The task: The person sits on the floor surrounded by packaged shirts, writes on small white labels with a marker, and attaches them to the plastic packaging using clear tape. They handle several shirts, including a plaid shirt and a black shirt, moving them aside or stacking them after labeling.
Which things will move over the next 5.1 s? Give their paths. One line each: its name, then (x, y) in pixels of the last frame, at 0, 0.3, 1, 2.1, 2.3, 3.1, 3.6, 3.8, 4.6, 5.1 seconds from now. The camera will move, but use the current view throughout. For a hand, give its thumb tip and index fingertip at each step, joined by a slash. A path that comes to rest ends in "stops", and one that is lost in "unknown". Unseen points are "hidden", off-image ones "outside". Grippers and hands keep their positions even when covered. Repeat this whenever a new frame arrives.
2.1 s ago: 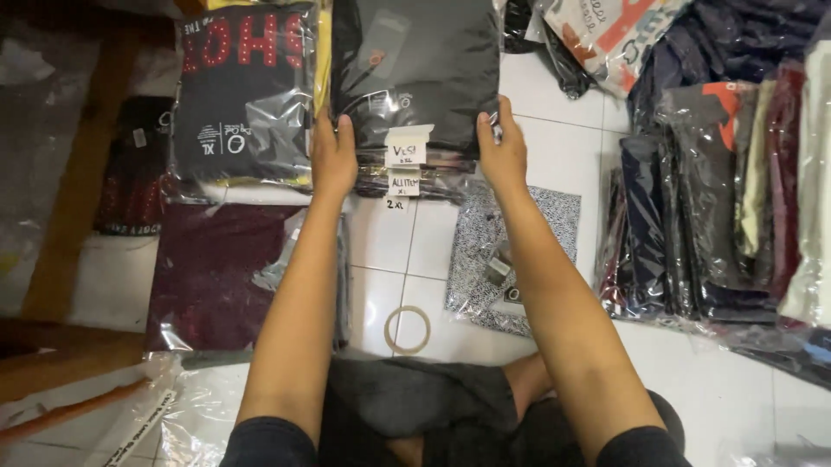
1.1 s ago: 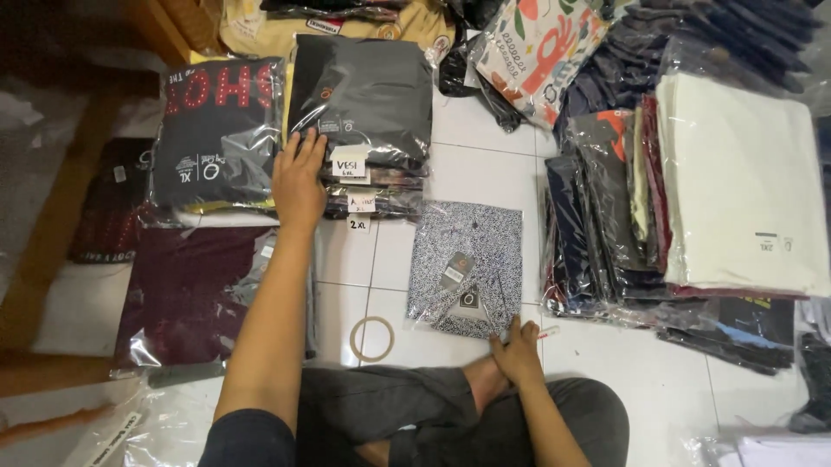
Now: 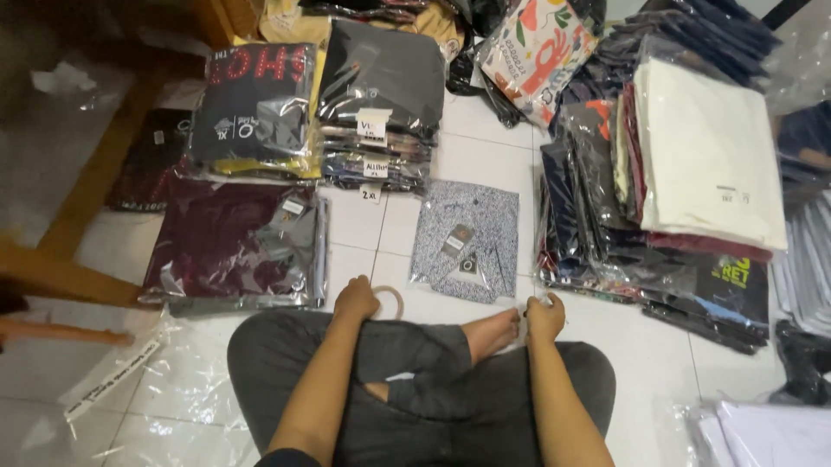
roll of tape: (383, 305) (383, 306) (418, 289) (381, 281) stops
white marker with black cap: (535, 304) (516, 312) (488, 315) (446, 263) (442, 269) (441, 270) (446, 272) (442, 281) stops
small white label: hidden hidden hidden hidden hidden hidden hidden hidden (223, 308) (285, 250)
left hand: (367, 300)/(364, 290) (371, 308)/(362, 291) (432, 327)/(426, 301) (223, 294)/(229, 307) (220, 311)/(212, 303) (220, 343)/(208, 325) (229, 343)/(212, 324) (228, 344)/(211, 327) (230, 313)/(220, 317) (287, 264)/(287, 262)
right hand: (532, 300)/(550, 292) (515, 309)/(544, 299) (485, 328)/(485, 298) (450, 274)/(452, 270) (446, 279)/(448, 277) (445, 283)/(449, 280) (445, 285)/(453, 283) (441, 295)/(449, 292) (442, 301)/(449, 292) (440, 304)/(448, 300)

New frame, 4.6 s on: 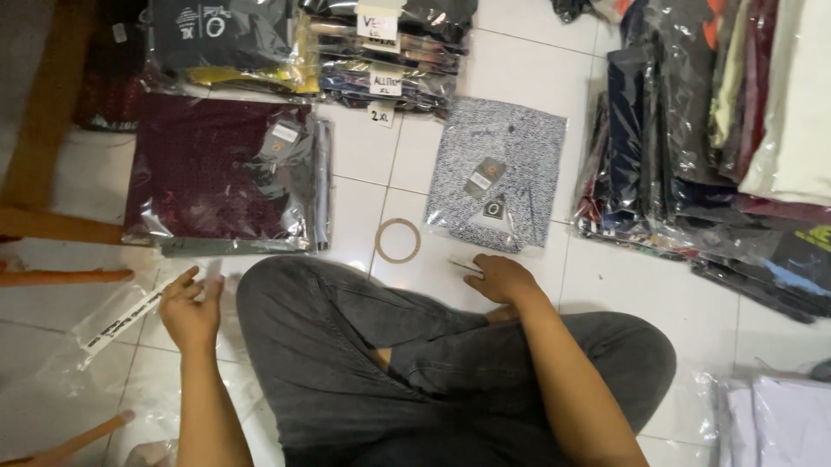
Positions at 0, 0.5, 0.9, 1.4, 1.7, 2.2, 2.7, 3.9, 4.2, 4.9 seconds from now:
white marker with black cap: (475, 270) (469, 273) (461, 288) (455, 301) stops
maroon and gray shirt in plastic bag: (222, 170) (222, 170) (222, 170) (222, 170) (222, 170) (370, 151) (531, 164) (492, 167) (472, 171) (419, 155)
blue plaid shirt in plastic bag: hidden hidden hidden hidden hidden (221, 170) (221, 170) (221, 170) (221, 170) (265, 176)
small white label: (212, 271) (277, 218) hidden hidden hidden hidden hidden hidden hidden hidden
left hand: (221, 278)/(209, 281) (281, 236)/(281, 233) (396, 251)/(397, 246) (396, 265)/(398, 255) (397, 256)/(397, 249) (412, 277)/(410, 269) (413, 272)/(406, 269) (407, 266)/(401, 265) (344, 205)/(344, 209) (341, 206)/(339, 217)
right hand: (470, 280)/(478, 265) (467, 283)/(476, 274) (469, 297)/(469, 289) (418, 207)/(421, 202) (295, 202)/(322, 197) (421, 173)/(421, 153) (562, 161)/(548, 145) (465, 247)/(478, 199) (460, 248)/(475, 201) (345, 194)/(372, 174)

